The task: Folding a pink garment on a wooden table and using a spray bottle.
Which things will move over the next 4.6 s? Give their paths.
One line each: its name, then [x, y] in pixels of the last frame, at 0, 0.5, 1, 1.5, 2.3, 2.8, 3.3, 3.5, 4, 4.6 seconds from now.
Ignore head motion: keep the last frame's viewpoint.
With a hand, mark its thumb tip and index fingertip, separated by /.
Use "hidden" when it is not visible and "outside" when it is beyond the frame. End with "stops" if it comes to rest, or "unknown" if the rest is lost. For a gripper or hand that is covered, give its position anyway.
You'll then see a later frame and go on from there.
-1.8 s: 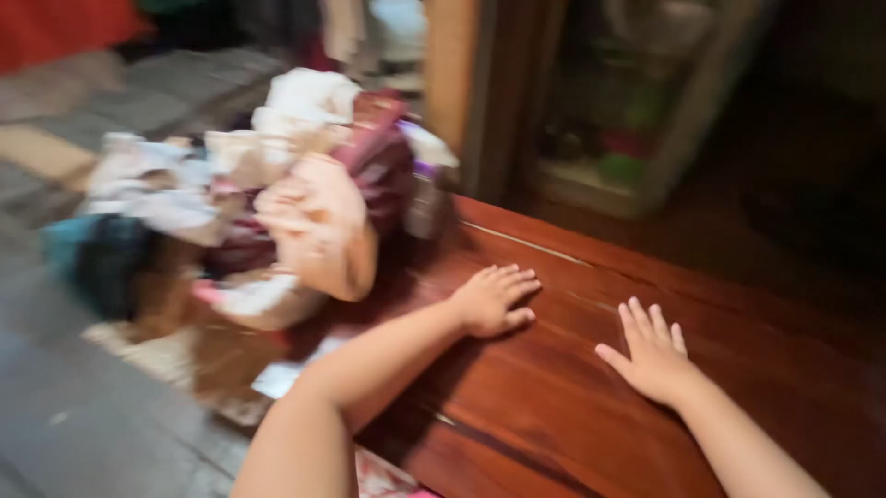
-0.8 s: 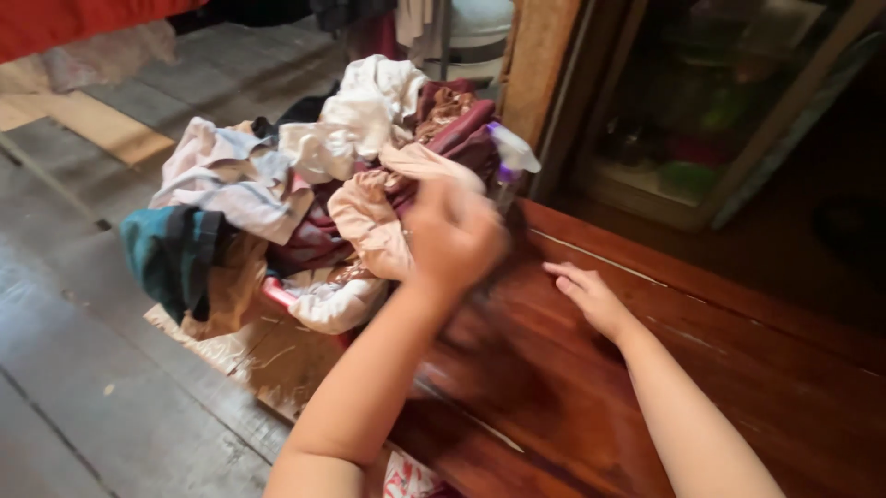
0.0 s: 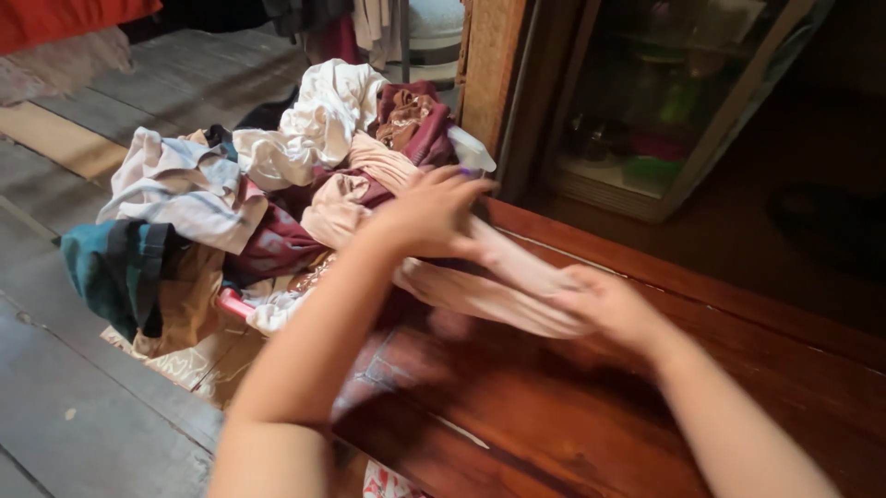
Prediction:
pink garment: [464, 284] [486, 278] [612, 274] [592, 304] [593, 355] [536, 330] [610, 299] [624, 324] [604, 354] [602, 307]
maroon patterned garment: [284, 238] [284, 238] [284, 238] [284, 238] [328, 237] [307, 217] stops
left hand: [489, 260]/[491, 184] [447, 263]/[440, 254] [495, 236]/[517, 207] [551, 264]/[553, 252] [421, 199]/[427, 198] [465, 235]/[454, 221] [493, 244]/[509, 224] [557, 298]/[567, 263] [589, 293]/[581, 253] [505, 248]/[500, 230]
right hand: [560, 296]/[545, 286] [576, 286]/[565, 262] [679, 268]/[664, 243] [628, 289]/[616, 248] [607, 298]/[615, 275] [673, 304]/[666, 278] [704, 277]/[694, 274] [680, 282]/[653, 284] [648, 283]/[605, 267] [761, 278]/[745, 265]

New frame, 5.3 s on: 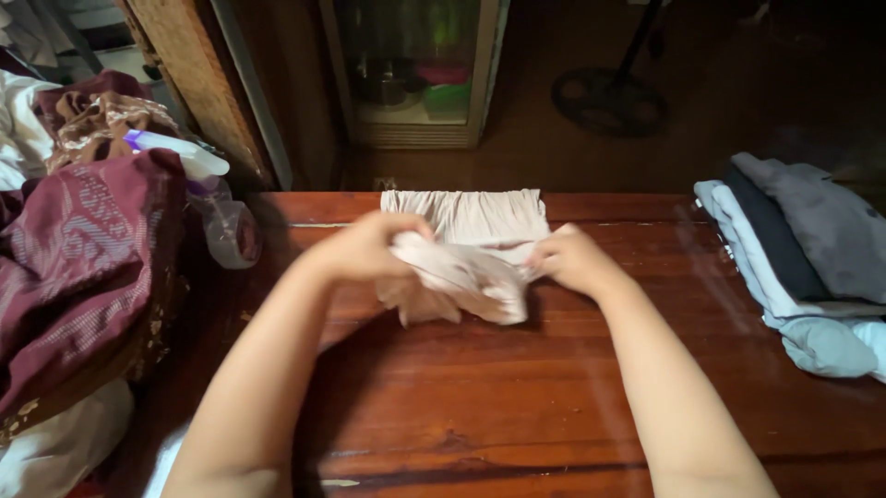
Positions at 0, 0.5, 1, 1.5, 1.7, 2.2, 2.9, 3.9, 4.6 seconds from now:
pink garment: [465, 256] [458, 288] [473, 241] [486, 267] [497, 270] [481, 281] [467, 255] [438, 217] [528, 211]
left hand: [412, 273]/[431, 248] [406, 302]/[419, 286] [339, 208]/[355, 212] [407, 272]/[415, 252] [449, 287]/[455, 281] [359, 267]/[352, 263] [420, 324]/[434, 299] [422, 288]/[451, 315] [340, 215]/[310, 198]
right hand: [532, 260]/[529, 256] [522, 291]/[517, 268] [640, 217]/[635, 217] [538, 277]/[540, 257] [539, 262]/[536, 251] [558, 242]/[550, 239] [537, 244]/[537, 248] [590, 195]/[512, 199] [722, 152]/[726, 129]

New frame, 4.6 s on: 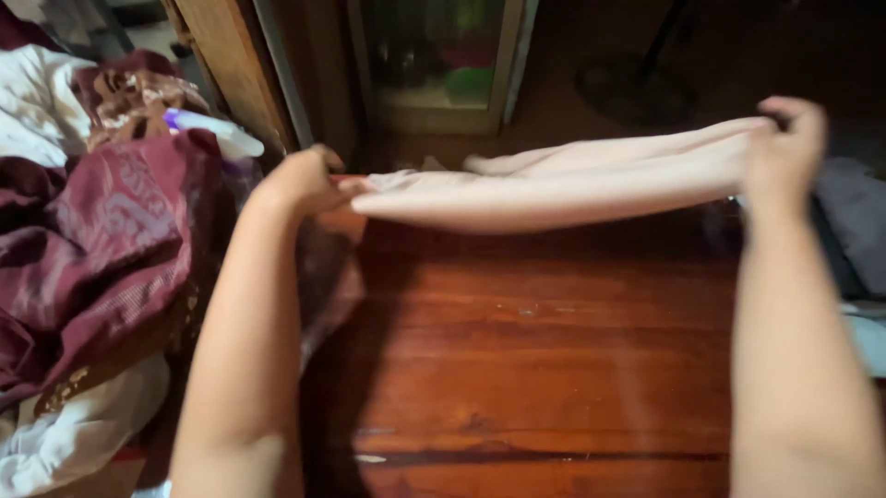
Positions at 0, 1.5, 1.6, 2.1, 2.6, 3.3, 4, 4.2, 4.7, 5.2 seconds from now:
pink garment: [554, 187] [477, 234] [479, 238] [500, 244] [500, 244] [498, 224] [479, 291] [479, 293] [496, 303] [478, 287]
spray bottle with purple nozzle: [233, 163] [305, 177] [313, 208] [320, 243] [495, 226] [310, 225] [308, 283] [308, 270] [456, 250] [386, 233]
left hand: [363, 190]/[334, 172] [311, 141]/[300, 111] [348, 162]/[355, 132] [393, 194]/[385, 203] [576, 209]/[552, 209] [399, 234]/[387, 230] [381, 264]/[370, 261] [395, 241]/[353, 255] [539, 251]/[508, 245] [460, 209]/[443, 207]
right hand: [762, 132]/[769, 107] [544, 284]/[541, 232] [544, 281]/[542, 233] [639, 217]/[619, 195] [665, 211]/[636, 187] [580, 243]/[578, 239] [595, 243]/[591, 227] [613, 230]/[607, 212] [617, 227]/[618, 200] [552, 334]/[539, 337]

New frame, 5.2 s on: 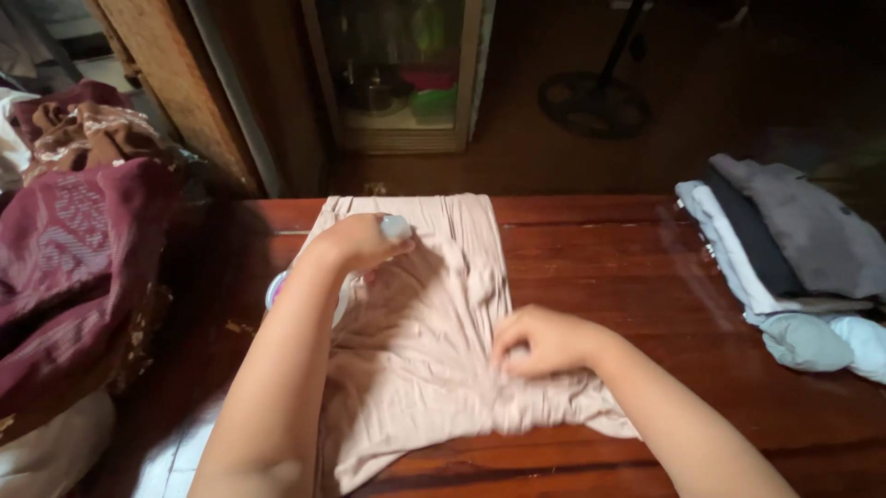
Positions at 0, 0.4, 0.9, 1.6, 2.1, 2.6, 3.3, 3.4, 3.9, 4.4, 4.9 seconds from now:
pink garment: [429, 332] [449, 355] [451, 346] [407, 352] [492, 308] [532, 283] [469, 303] [456, 298] [488, 338] [462, 316] [452, 336]
spray bottle with purple nozzle: [339, 277] [321, 294] [289, 269] [335, 266] [316, 332] [346, 305] [314, 300] [310, 300] [296, 292] [289, 295] [289, 301]
left hand: [415, 246]/[399, 244] [434, 288]/[408, 276] [401, 217]/[366, 215] [418, 247]/[420, 233] [420, 360]/[393, 320] [415, 252]/[433, 219] [364, 281]/[361, 276] [367, 279]/[380, 265] [347, 268]/[335, 243] [351, 257]/[357, 242] [364, 258]/[366, 248]
right hand: [513, 367]/[500, 370] [517, 297]/[501, 285] [530, 265]/[528, 260] [466, 408]/[447, 373] [615, 272]/[587, 268] [443, 303]/[435, 258] [512, 420]/[492, 432] [513, 348]/[488, 350] [443, 338]/[427, 281] [427, 392]/[403, 385] [460, 295]/[448, 270]

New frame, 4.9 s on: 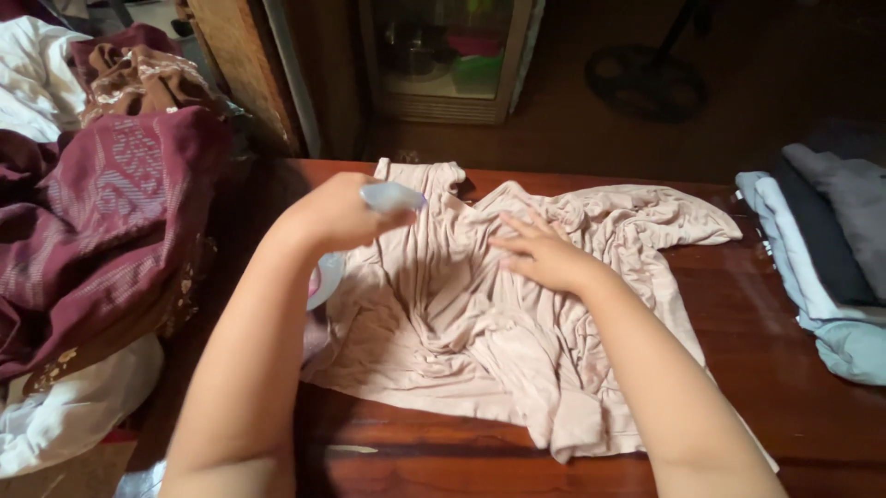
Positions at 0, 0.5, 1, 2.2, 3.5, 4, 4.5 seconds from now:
pink garment: [505, 304] [511, 292] [523, 297] [492, 268] [518, 262] [526, 277] [546, 260]
spray bottle with purple nozzle: [339, 256] [354, 306] [419, 251] [324, 339] [358, 292] [354, 321] [386, 304]
left hand: [416, 220]/[416, 210] [419, 309]/[413, 288] [473, 238]/[457, 223] [377, 329]/[435, 298] [414, 290]/[421, 276] [427, 299]/[459, 297] [467, 261]/[471, 244]
right hand: [501, 266]/[490, 241] [533, 201]/[527, 179] [591, 261]/[597, 195] [705, 269]/[691, 281] [590, 248]/[585, 243] [596, 246]/[611, 234] [516, 313]/[505, 289]

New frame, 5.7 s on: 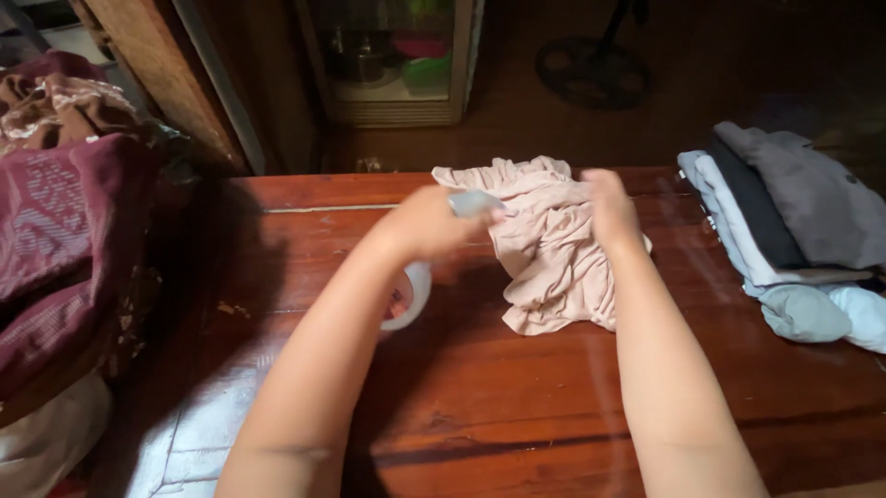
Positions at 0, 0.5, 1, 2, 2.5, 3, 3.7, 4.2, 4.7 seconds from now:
pink garment: [554, 242] [572, 262] [566, 246] [460, 265] [470, 270] [513, 150] [480, 231] [465, 247] [475, 229]
spray bottle with purple nozzle: [418, 274] [383, 263] [434, 279] [202, 183] stops
left hand: [502, 217]/[487, 215] [462, 211]/[455, 219] [521, 237]/[524, 229] [340, 179]/[311, 133] [466, 205]/[482, 173] [355, 232]/[331, 195] [397, 306]/[401, 292] [423, 320]/[430, 307] [403, 303]/[397, 287]
right hand: [611, 182]/[593, 180] [554, 219]/[560, 197] [579, 187]/[561, 184] [494, 232]/[484, 222] [499, 255]/[490, 226] [676, 190]/[693, 177] [579, 265]/[570, 244] [586, 156]/[561, 143] [458, 282]/[449, 263]

